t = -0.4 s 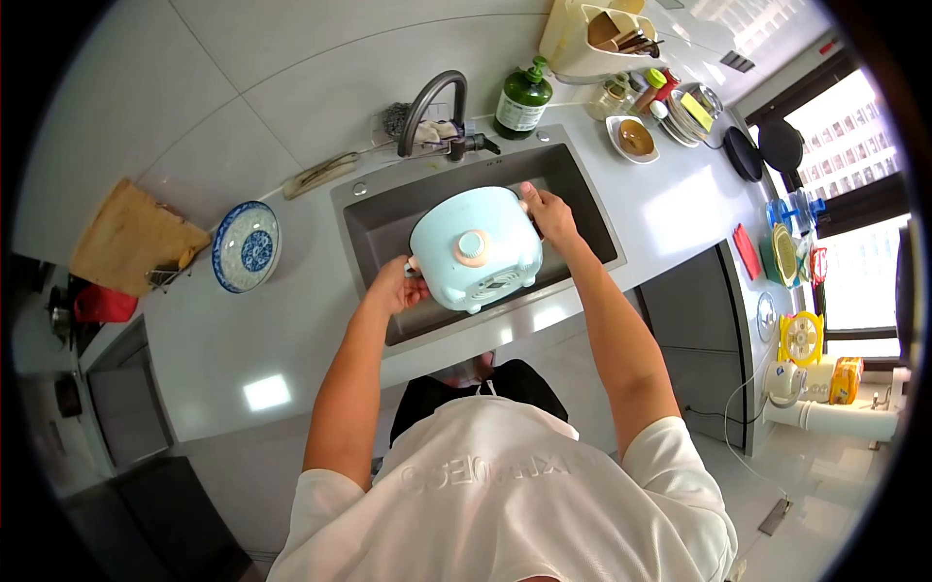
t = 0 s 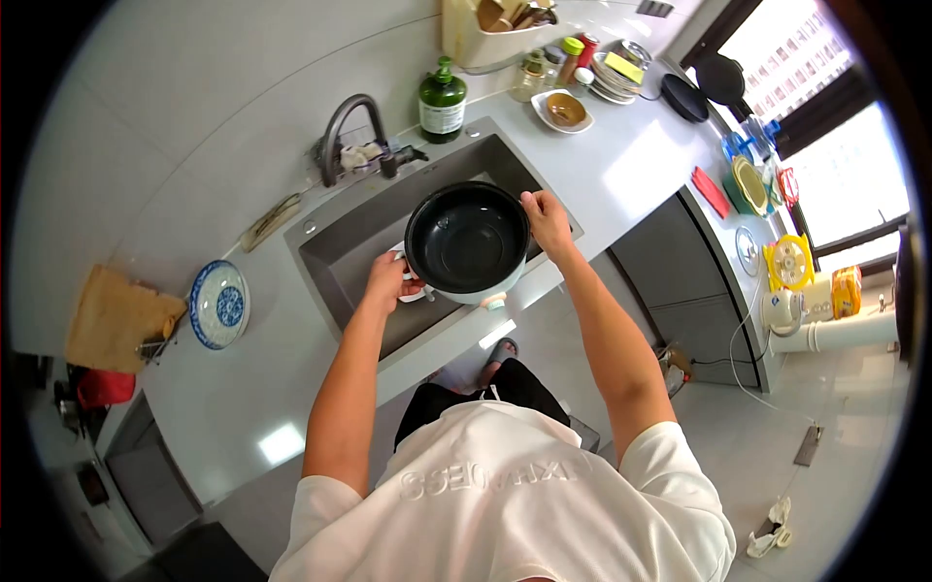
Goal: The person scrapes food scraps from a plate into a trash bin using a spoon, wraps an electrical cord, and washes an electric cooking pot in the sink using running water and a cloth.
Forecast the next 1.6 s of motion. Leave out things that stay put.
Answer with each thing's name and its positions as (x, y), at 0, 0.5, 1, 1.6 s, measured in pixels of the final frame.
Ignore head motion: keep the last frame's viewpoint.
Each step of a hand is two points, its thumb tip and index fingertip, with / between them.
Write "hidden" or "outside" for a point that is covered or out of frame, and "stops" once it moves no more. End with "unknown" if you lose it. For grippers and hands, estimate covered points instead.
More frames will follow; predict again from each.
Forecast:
light blue electric cooking pot: (467, 243) (582, 209) (634, 185) (628, 174)
left hand: (410, 261)/(415, 259) (525, 200)/(528, 203) (594, 165)/(591, 170) (599, 151)/(592, 154)
right hand: (524, 193)/(527, 208) (632, 200)/(628, 200) (669, 192)/(667, 188) (700, 193)/(697, 185)

